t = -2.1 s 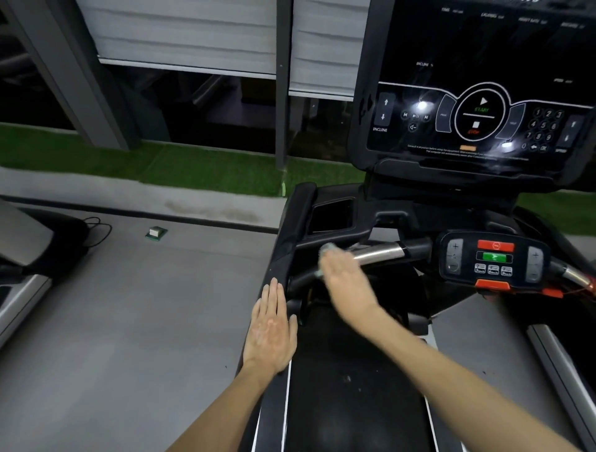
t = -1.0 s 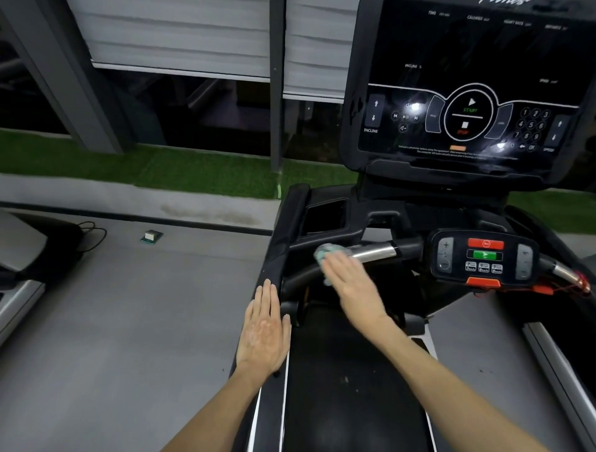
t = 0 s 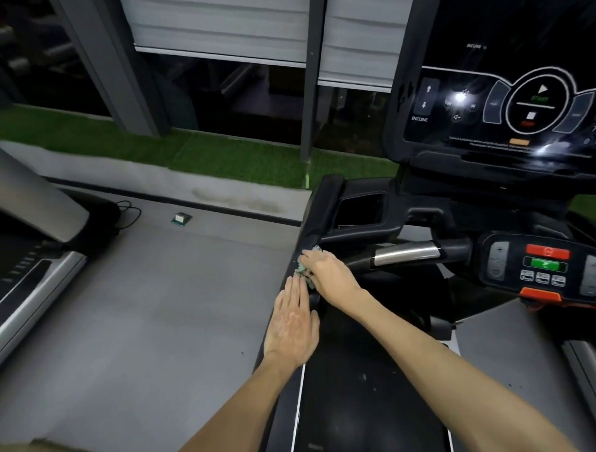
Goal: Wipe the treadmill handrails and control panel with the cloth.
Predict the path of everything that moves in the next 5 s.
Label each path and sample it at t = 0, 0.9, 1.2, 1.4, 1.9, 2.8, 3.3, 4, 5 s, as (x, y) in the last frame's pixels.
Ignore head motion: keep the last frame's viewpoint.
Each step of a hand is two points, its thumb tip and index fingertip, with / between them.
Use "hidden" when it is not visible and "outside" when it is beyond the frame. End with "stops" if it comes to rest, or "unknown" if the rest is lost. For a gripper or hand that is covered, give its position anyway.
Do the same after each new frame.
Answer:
green cloth: (305, 267) (290, 261) (288, 269) (321, 255) (345, 257) (340, 273) (423, 257) (485, 256) (535, 255)
left hand: (312, 308)/(299, 276) (309, 309)/(296, 278) (308, 309)/(296, 278) (308, 309)/(297, 276) (310, 306)/(299, 273) (334, 280)/(329, 251) (397, 265)/(417, 235) (469, 260)/(473, 218) (518, 290)/(544, 238)
right hand: (311, 271)/(301, 256) (303, 258)/(295, 268) (302, 267)/(296, 274) (333, 254)/(327, 255) (373, 288)/(350, 261) (534, 249)/(540, 230) (571, 261)/(569, 234) (576, 250)/(566, 232) outside

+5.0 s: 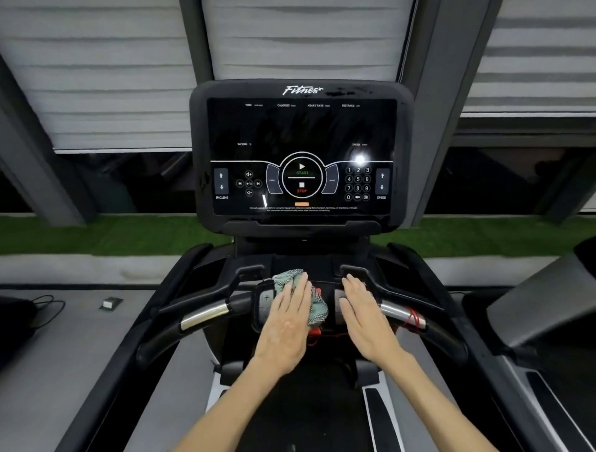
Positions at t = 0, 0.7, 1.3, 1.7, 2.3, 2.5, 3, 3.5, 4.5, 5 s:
green cloth: (304, 297) (318, 308) (302, 309) (323, 303) (271, 310) (315, 312) (273, 291) (334, 307) (362, 304) (362, 289)
left hand: (300, 330)/(302, 282) (311, 336)/(320, 285) (285, 331)/(266, 275) (281, 331)/(258, 276) (265, 348)/(254, 277) (268, 347)/(252, 282) (265, 342)/(252, 283) (268, 344)/(251, 282) (302, 342)/(284, 275) (299, 352)/(283, 285)
right hand: (342, 299)/(345, 276) (311, 327)/(319, 278) (287, 321)/(296, 285) (307, 312)/(323, 285) (255, 332)/(264, 297) (310, 322)/(321, 294) (253, 296)/(262, 278) (328, 319)/(337, 291) (367, 306)/(357, 291) (366, 291)/(356, 291)

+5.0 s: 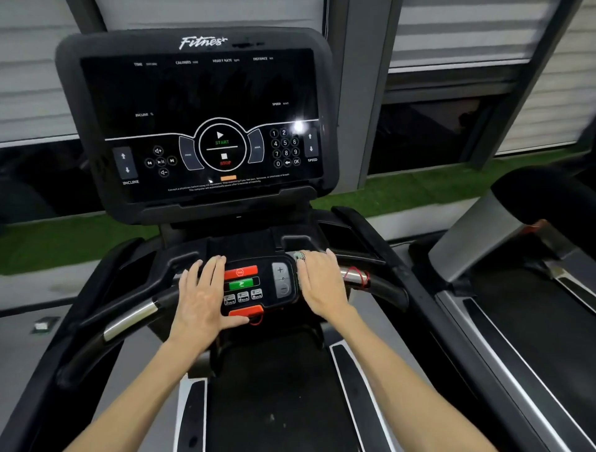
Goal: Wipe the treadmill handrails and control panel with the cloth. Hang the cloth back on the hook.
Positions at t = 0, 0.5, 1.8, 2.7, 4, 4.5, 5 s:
green cloth: (301, 256) (383, 280) (262, 221) (101, 211) hidden hidden hidden
left hand: (244, 333)/(218, 268) (246, 332)/(222, 267) (264, 243)/(238, 191) (82, 181)/(76, 161) unknown
right hand: (303, 258)/(297, 260) (390, 275)/(378, 281) (258, 167)/(244, 173) (119, 231)/(110, 200) unknown

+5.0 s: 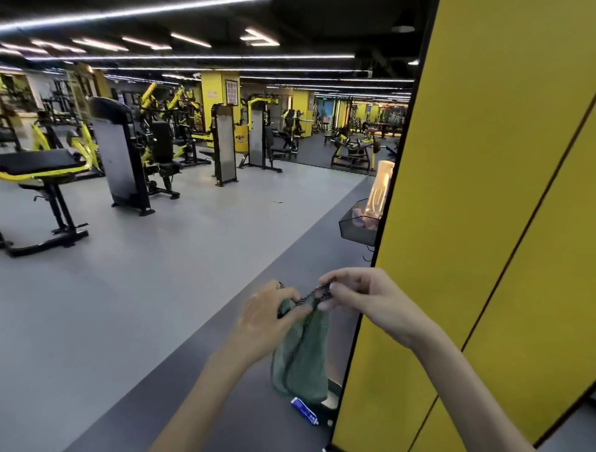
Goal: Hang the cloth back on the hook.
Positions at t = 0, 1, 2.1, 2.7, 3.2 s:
green cloth: (302, 347) (265, 279) (325, 271) (337, 270) (342, 275)
left hand: (312, 304)/(303, 310) (284, 241)/(285, 240) (347, 255)/(347, 256) (360, 252)/(359, 259) (364, 257)/(359, 263)
right hand: (330, 288)/(320, 285) (285, 242)/(282, 245) (350, 255)/(346, 256) (363, 259)/(359, 258) (366, 263)/(363, 262)

